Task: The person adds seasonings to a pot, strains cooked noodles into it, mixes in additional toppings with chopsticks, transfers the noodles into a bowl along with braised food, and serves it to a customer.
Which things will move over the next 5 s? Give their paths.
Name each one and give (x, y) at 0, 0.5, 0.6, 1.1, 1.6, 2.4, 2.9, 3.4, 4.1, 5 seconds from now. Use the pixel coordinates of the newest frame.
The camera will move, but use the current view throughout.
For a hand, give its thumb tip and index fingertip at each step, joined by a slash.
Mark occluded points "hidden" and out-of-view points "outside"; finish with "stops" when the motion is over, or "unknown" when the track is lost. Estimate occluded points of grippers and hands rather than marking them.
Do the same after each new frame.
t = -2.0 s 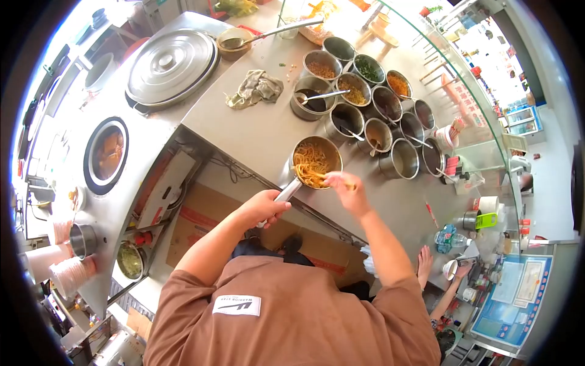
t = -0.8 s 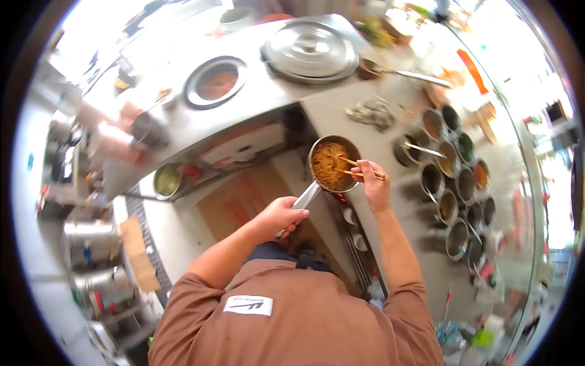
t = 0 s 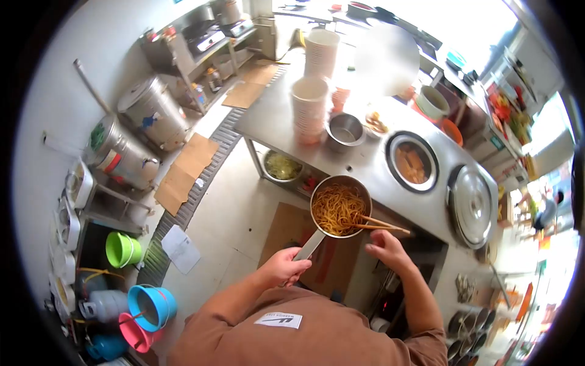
steel saucepan with long handle: (341, 207) (237, 176) (233, 182) (258, 185) (372, 233) outside outside (429, 360) (432, 355) (435, 350)
pair of wooden chopsticks: (380, 225) (272, 176) (267, 180) (293, 192) (380, 265) outside outside outside (424, 365) outside
seasoned noodles: (337, 210) (234, 179) (231, 185) (255, 188) (370, 234) outside outside (428, 358) (432, 354) (433, 349)
orange and white paper bowl: (322, 41) (322, 41) (324, 43) (348, 19) (417, 353) outside stops
left hand: (310, 263)/(307, 264) (232, 232)/(235, 232) (231, 236)/(233, 237) (243, 240)/(244, 239) (320, 259)/(320, 257) outside (398, 365)/(395, 361) (405, 356)/(403, 352) (409, 352)/(406, 348) (415, 341)/(412, 338)
right hand: (375, 242)/(378, 234) (333, 55)/(332, 47) (332, 49)/(333, 48) (355, 47)/(353, 45) (406, 354)/(407, 353) outside outside outside outside outside

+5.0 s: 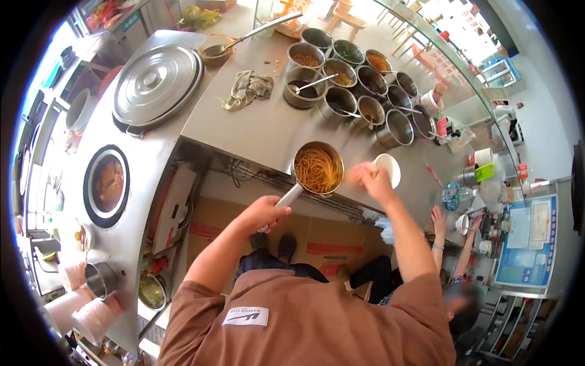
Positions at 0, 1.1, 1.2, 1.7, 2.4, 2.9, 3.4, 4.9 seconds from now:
steel saucepan with long handle: (318, 167) (328, 166) (326, 164) (333, 169) (404, 172) (414, 172) (396, 156) (403, 160)
pair of wooden chopsticks: (355, 176) (351, 172) (348, 174) (356, 168) (417, 195) (435, 189) (428, 191) (407, 186)
seasoned noodles: (315, 170) (322, 166) (321, 165) (329, 171) (385, 166) (400, 157) (399, 172) (380, 173)
left hand: (292, 211)/(287, 213) (309, 212)/(302, 215) (308, 211)/(300, 214) (310, 213)/(303, 216) (370, 231)/(365, 231) (390, 225)/(386, 224) (376, 210)/(369, 203) (379, 215)/(374, 199)
right hand: (356, 168)/(354, 169) (368, 167)/(359, 169) (364, 165)/(355, 167) (367, 163)/(359, 164) (429, 195)/(419, 190) (446, 188)/(437, 185) (436, 187)/(429, 187) (417, 188)/(413, 185)

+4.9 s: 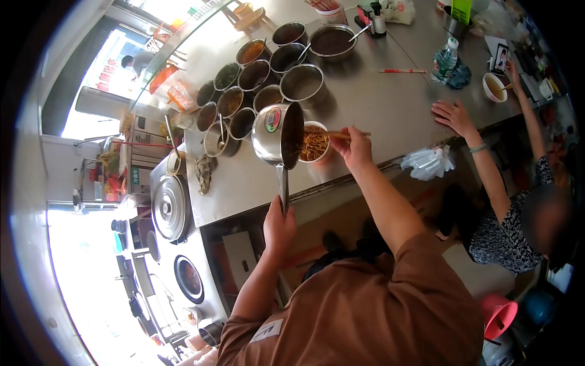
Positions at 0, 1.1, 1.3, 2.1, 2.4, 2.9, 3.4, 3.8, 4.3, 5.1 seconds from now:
steel saucepan with long handle: (278, 135) (286, 136) (285, 133) (281, 140) (254, 156) (182, 250) (191, 305) (200, 313) (196, 311) (185, 304)
pair of wooden chopsticks: (336, 135) (343, 115) (338, 144) (334, 166) (351, 156) (188, 262) (169, 276) (181, 276) (184, 274) (175, 271)
left hand: (290, 208)/(278, 196) (293, 211)/(280, 198) (295, 209)/(283, 196) (294, 212)/(281, 198) (274, 220)/(273, 214) (207, 286)/(210, 288) (209, 319)/(211, 318) (208, 320)/(212, 318) (202, 314)/(206, 313) (193, 308)/(197, 307)
right hand: (352, 123)/(345, 126) (361, 114)/(352, 115) (357, 135)/(351, 138) (356, 161)/(348, 160) (372, 154)/(363, 153) (189, 259)/(191, 258) (164, 269)/(166, 270) (177, 273)/(180, 274) (176, 268)/(181, 270) (167, 260)/(171, 263)

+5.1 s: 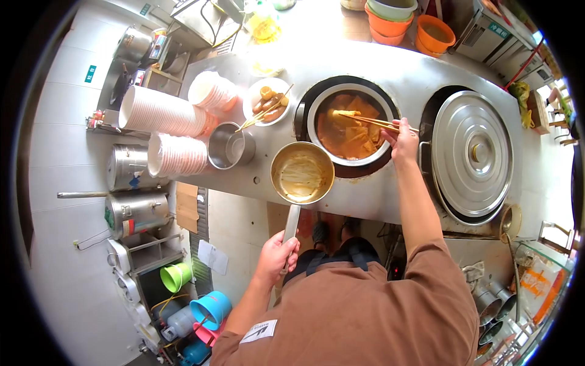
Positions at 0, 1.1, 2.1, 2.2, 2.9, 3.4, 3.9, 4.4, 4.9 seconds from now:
steel saucepan with long handle: (303, 173) (298, 324) outside outside outside stops
pair of wooden chopsticks: (377, 123) (387, 270) outside outside outside outside outside outside outside
braised tofu sheet: (346, 118) (372, 214) (407, 340) (407, 349) outside outside outside outside outside
left hand: (295, 239)/(297, 232) (298, 281)/(295, 281) outside outside outside outside stops
right hand: (405, 119)/(394, 122) (409, 290)/(401, 276) outside outside outside outside outside outside outside

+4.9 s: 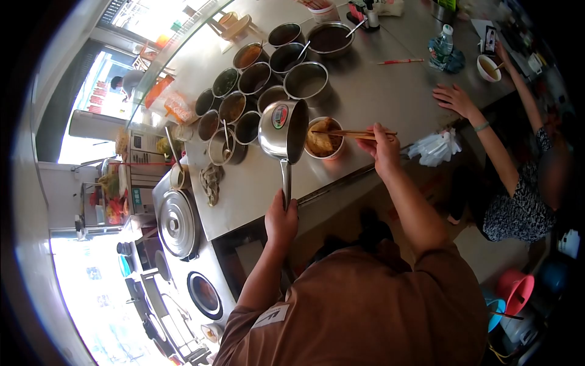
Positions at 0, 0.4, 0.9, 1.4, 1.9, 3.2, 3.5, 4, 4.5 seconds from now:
steel saucepan with long handle: (283, 131) (283, 130) (288, 126) (278, 129) (238, 186) (246, 309) hidden hidden hidden
pair of wooden chopsticks: (353, 134) (351, 138) (333, 163) (347, 154) (263, 200) hidden hidden hidden hidden
orange and white paper bowl: (324, 139) (324, 139) (324, 139) (324, 139) (324, 139) (290, 318) outside outside outside
braised tofu sheet: (321, 138) (321, 138) (324, 137) (324, 137) (324, 137) (289, 314) outside outside outside
left hand: (294, 201)/(283, 191) (297, 200)/(284, 191) (299, 202)/(287, 191) (296, 204)/(284, 193) (269, 239)/(276, 237) (349, 363)/(353, 361) outside outside outside
right hand: (377, 123)/(370, 129) (368, 133)/(358, 132) (360, 153)/(349, 154) (377, 157)/(367, 155) (279, 218)/(272, 210) (296, 320)/(298, 318) outside outside outside

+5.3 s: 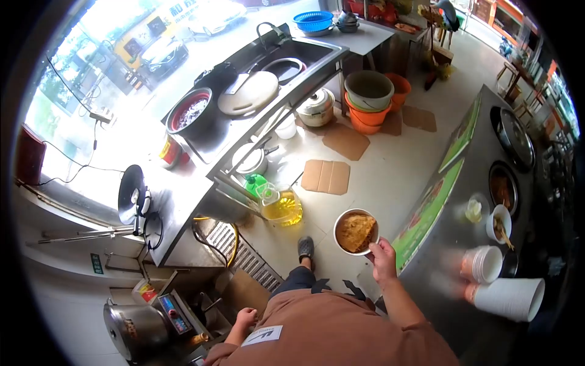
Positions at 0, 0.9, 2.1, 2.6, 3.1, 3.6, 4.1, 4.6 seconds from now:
orange and white paper bowl: (356, 232) (447, 101) (486, 51) (482, 37) (468, 22) (444, 9) (425, 5) (421, 4)
braised tofu sheet: (355, 231) (447, 99) (485, 50) (482, 36) (468, 21) (444, 8) (425, 4) (420, 3)
left hand: (256, 309)/(257, 311) (365, 111)/(362, 115) (438, 59)/(435, 60) (454, 40)/(453, 42) (457, 46)/(456, 47) (455, 29)/(455, 30) (468, 36)/(468, 37) (463, 28)/(464, 29)
right hand: (372, 246)/(371, 244) (454, 108)/(454, 109) (489, 54)/(490, 54) (486, 39)/(485, 39) (472, 23)/(472, 23) (448, 9)/(448, 9) (429, 5)/(429, 5) (423, 4)/(423, 4)

